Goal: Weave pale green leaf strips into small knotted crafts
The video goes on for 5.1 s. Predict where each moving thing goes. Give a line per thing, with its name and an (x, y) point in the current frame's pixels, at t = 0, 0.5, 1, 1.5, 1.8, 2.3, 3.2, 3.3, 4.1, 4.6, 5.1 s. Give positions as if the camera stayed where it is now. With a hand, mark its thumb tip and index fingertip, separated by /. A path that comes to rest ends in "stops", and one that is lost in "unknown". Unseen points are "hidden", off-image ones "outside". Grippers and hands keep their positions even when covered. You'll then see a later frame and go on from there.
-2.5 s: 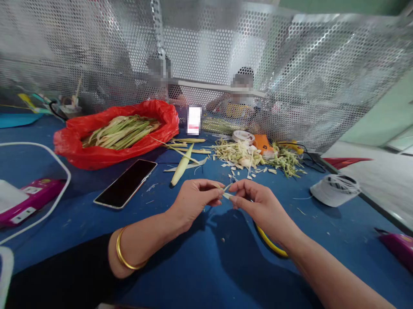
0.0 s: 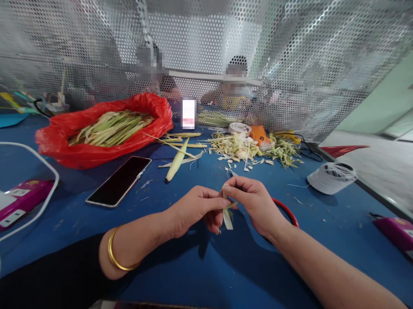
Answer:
knotted leaf craft: (225, 204) (220, 193) (223, 196) (216, 178) (216, 181) (215, 182) (213, 180) (215, 183) (219, 196) (218, 188) (222, 192)
left hand: (236, 201)/(225, 216) (225, 180)/(224, 202) (232, 193)/(231, 202) (220, 181)/(222, 173) (220, 185)/(222, 176) (220, 181)/(220, 176) (214, 172)/(219, 176) (219, 179)/(220, 179) (224, 202)/(226, 204) (221, 182)/(225, 187) (226, 194)/(225, 192)
right hand: (222, 187)/(226, 196) (231, 173)/(227, 178) (228, 180)/(229, 185) (217, 192)/(220, 206) (217, 196)/(226, 211) (229, 178)/(233, 183) (228, 184)/(228, 206) (234, 175)/(228, 190) (223, 190)/(222, 199) (235, 171)/(231, 176) (228, 180)/(233, 194)

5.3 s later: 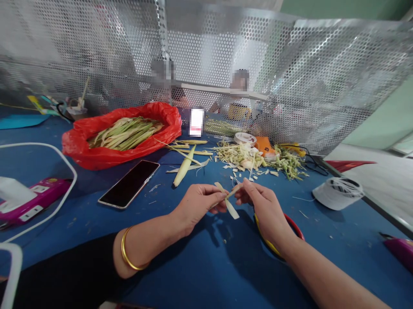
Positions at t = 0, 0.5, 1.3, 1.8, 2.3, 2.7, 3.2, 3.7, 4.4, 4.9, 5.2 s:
knotted leaf craft: (226, 197) (220, 192) (222, 192) (230, 198) (228, 188) (230, 189) (230, 189) (230, 190) (234, 193) (240, 186) (240, 187)
left hand: (230, 195)/(231, 197) (221, 184)/(224, 190) (225, 189)/(223, 190) (232, 196)/(233, 202) (228, 188)/(229, 191) (229, 189)/(226, 192) (227, 195)/(228, 198) (228, 195)/(227, 201) (228, 202)/(226, 211) (227, 201)/(224, 209) (231, 201)/(228, 210)
right hand: (241, 180)/(234, 193) (225, 199)/(235, 214) (225, 199)/(233, 213) (232, 190)/(236, 197) (237, 185)/(231, 184) (233, 191)/(230, 197) (233, 192)/(227, 194) (231, 193)/(228, 196) (231, 192)/(232, 201) (240, 186)/(240, 196) (239, 186)/(240, 196)

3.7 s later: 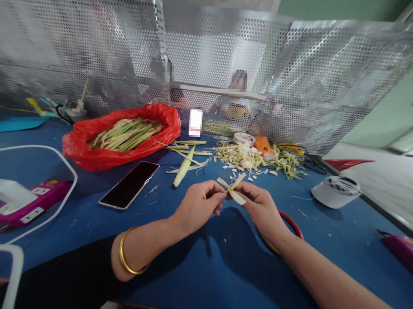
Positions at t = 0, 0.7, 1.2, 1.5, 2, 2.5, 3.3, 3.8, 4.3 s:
knotted leaf craft: (230, 190) (233, 192) (240, 186) (240, 186) (231, 187) (225, 188) (229, 203) (220, 186) (221, 191)
left hand: (227, 194)/(226, 200) (227, 201)/(225, 210) (226, 200)/(224, 209) (230, 201)/(228, 210) (228, 198)/(225, 205) (227, 190)/(225, 195) (235, 207)/(233, 211) (225, 186)/(224, 180) (227, 190)/(226, 187)
right hand: (231, 193)/(228, 196) (230, 192)/(231, 200) (239, 185)/(239, 196) (238, 185)/(240, 196) (230, 190)/(230, 193) (234, 191)/(229, 185) (232, 195)/(232, 201) (220, 202)/(222, 213) (218, 209)/(220, 225)

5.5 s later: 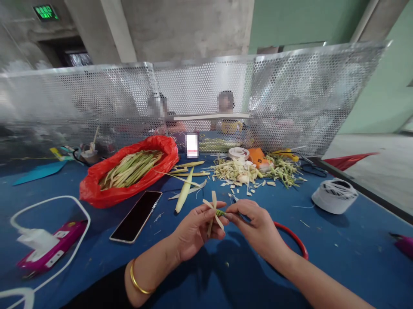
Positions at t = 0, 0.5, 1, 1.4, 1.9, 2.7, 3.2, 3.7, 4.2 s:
knotted leaf craft: (218, 213) (219, 216) (221, 223) (223, 225) (224, 211) (234, 204) (230, 213) stops
wide pale leaf strip: hidden hidden hidden hidden hidden (201, 160) (243, 205) (218, 206) (215, 198)
left hand: (217, 209)/(223, 207) (217, 212)/(217, 216) (221, 220)/(223, 223) (218, 219)/(221, 223) (215, 200)/(222, 208) (202, 141)/(203, 143) (235, 177)/(236, 178) (200, 180)/(200, 183) (204, 180)/(206, 186)
right hand: (227, 212)/(228, 220) (228, 212)/(229, 219) (221, 221)/(224, 230) (222, 217)/(228, 233) (226, 212)/(228, 222) (234, 205)/(230, 193) (233, 207)/(227, 197) (228, 204)/(227, 213) (225, 209)/(229, 217)

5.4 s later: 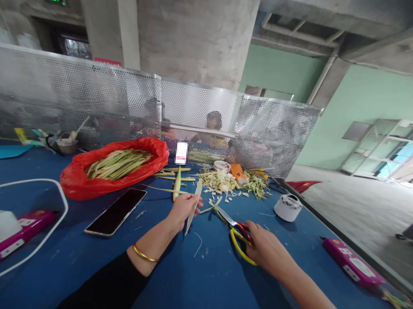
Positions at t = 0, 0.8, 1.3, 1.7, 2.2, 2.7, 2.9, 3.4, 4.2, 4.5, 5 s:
wide pale leaf strip: (194, 207) (200, 197) (198, 197) (189, 196) (185, 189) (184, 185) (187, 186) (192, 189) (189, 189) (193, 193) (180, 185)
red and yellow scissors: (236, 228) (241, 221) (225, 205) (228, 205) (225, 206) (215, 218) (216, 214) (221, 210) (234, 200) (248, 217) (236, 214)
left hand: (201, 196)/(202, 201) (202, 197)/(202, 201) (201, 198)/(200, 203) (195, 190)/(194, 192) (185, 184)/(184, 190) (184, 185)/(184, 188) (187, 185)/(188, 188) (195, 190)/(196, 193) (189, 186)/(188, 190) (187, 187)/(188, 188) (180, 179)/(177, 182)
right hand: (255, 245)/(245, 227) (236, 232)/(236, 213) (222, 210)/(220, 202) (224, 214)/(225, 201) (228, 206)/(221, 208) (221, 208)/(207, 224) (219, 205)/(207, 221) (221, 200)/(213, 213) (227, 204)/(230, 206) (246, 215)/(250, 219) (193, 222)/(186, 220)

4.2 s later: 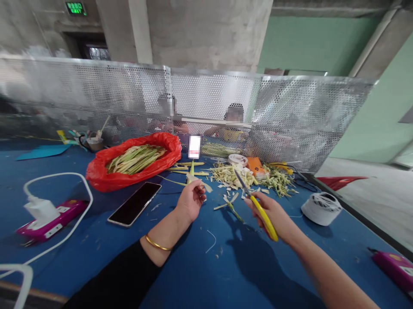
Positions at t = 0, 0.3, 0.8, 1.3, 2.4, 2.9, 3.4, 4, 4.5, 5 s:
wide pale leaf strip: (201, 183) (206, 187) (192, 179) (195, 181) (216, 202) (210, 193) (219, 190) (218, 191) (221, 190) (222, 188)
red and yellow scissors: (252, 197) (268, 216) (254, 215) stops
left hand: (202, 180)/(200, 184) (199, 181)/(200, 182) (191, 173)/(189, 176) (194, 175)/(191, 178) (216, 191)/(211, 197) (224, 196)/(220, 202) (230, 200)/(223, 205) (230, 208)/(227, 208) (230, 204)/(230, 209) (230, 206)/(230, 210)
right hand: (243, 201)/(246, 203) (266, 213)/(271, 217) (206, 218)/(198, 215) (204, 195)/(200, 194) (222, 214)/(225, 216) (229, 206)/(226, 201) (228, 209)/(224, 213) (229, 206)/(233, 206) (227, 205)/(233, 201) (227, 208)/(234, 212)

